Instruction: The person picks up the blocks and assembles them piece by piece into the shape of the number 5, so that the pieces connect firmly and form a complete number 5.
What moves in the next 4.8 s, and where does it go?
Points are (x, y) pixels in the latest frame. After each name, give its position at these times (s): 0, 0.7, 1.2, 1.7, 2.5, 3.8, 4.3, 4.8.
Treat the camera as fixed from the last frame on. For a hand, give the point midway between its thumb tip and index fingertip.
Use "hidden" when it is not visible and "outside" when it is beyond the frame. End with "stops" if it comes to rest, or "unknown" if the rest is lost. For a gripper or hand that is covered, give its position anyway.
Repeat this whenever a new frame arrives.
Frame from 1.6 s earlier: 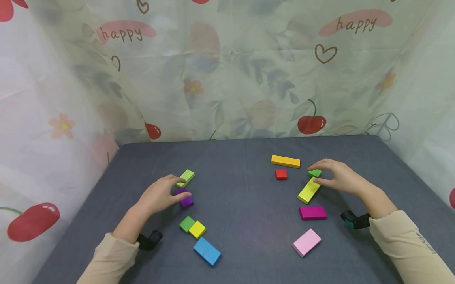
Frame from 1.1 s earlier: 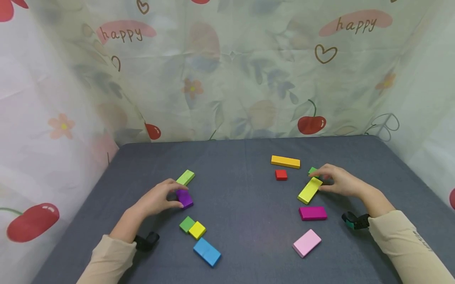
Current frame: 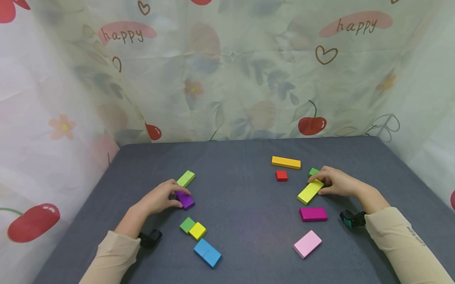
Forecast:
long yellow block: (311, 191) (308, 189) (294, 183) (274, 175) (251, 169) stops
purple block: (185, 200) (185, 200) (185, 200) (185, 200) (185, 199) (185, 200) (187, 198) (200, 186)
left hand: (188, 198) (188, 198) (188, 198) (188, 198) (188, 198) (188, 197) (188, 197) (202, 185)
right hand: (309, 187) (309, 187) (296, 180) (277, 173) (255, 169) stops

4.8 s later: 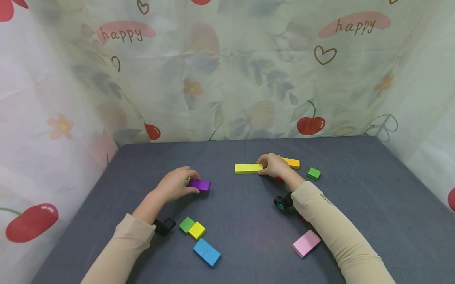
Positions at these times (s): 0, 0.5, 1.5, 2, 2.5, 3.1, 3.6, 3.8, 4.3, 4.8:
purple block: (199, 185) (218, 177) (226, 168) (227, 169) (226, 172) (229, 172) stops
left hand: (201, 185) (219, 177) (225, 171) (227, 172) (227, 173) (227, 173) (228, 173) stops

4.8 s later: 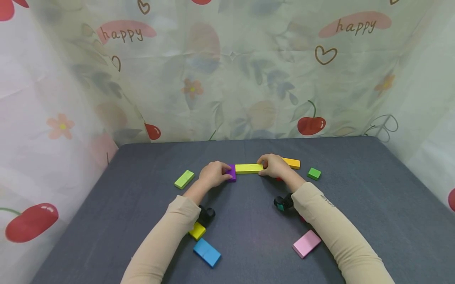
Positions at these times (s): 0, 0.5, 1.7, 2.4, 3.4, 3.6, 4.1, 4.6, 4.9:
small red block: (279, 179) (279, 179) (280, 174) (277, 171) (269, 168) stops
right hand: (257, 167) (266, 165) (276, 174) (272, 170) (265, 167) (264, 167) unknown

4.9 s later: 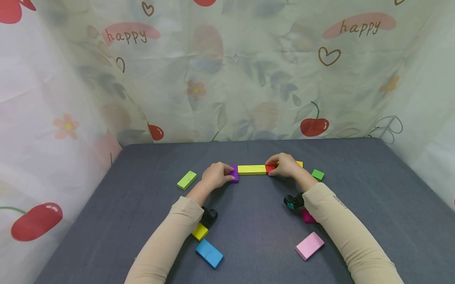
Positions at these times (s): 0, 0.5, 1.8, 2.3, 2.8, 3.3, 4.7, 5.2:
lime green rectangular block: (187, 180) (187, 180) (187, 180) (187, 180) (187, 180) (188, 180) (213, 185) (224, 193)
left hand: (234, 172) (234, 172) (234, 173) (223, 167) (197, 170) (193, 175) (218, 181) (229, 188)

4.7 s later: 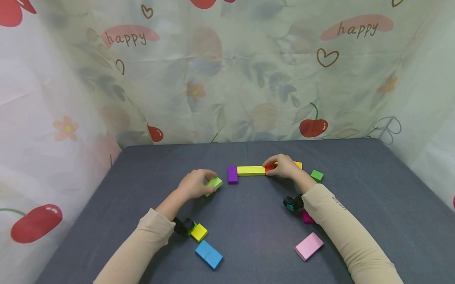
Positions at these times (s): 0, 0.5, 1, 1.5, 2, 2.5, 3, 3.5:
lime green rectangular block: (213, 186) (224, 194) (228, 194) (229, 195) (230, 196) (229, 196) (231, 194) (233, 194)
left hand: (217, 181) (228, 189) (232, 189) (234, 190) (234, 193) (228, 195) (229, 194) (232, 195)

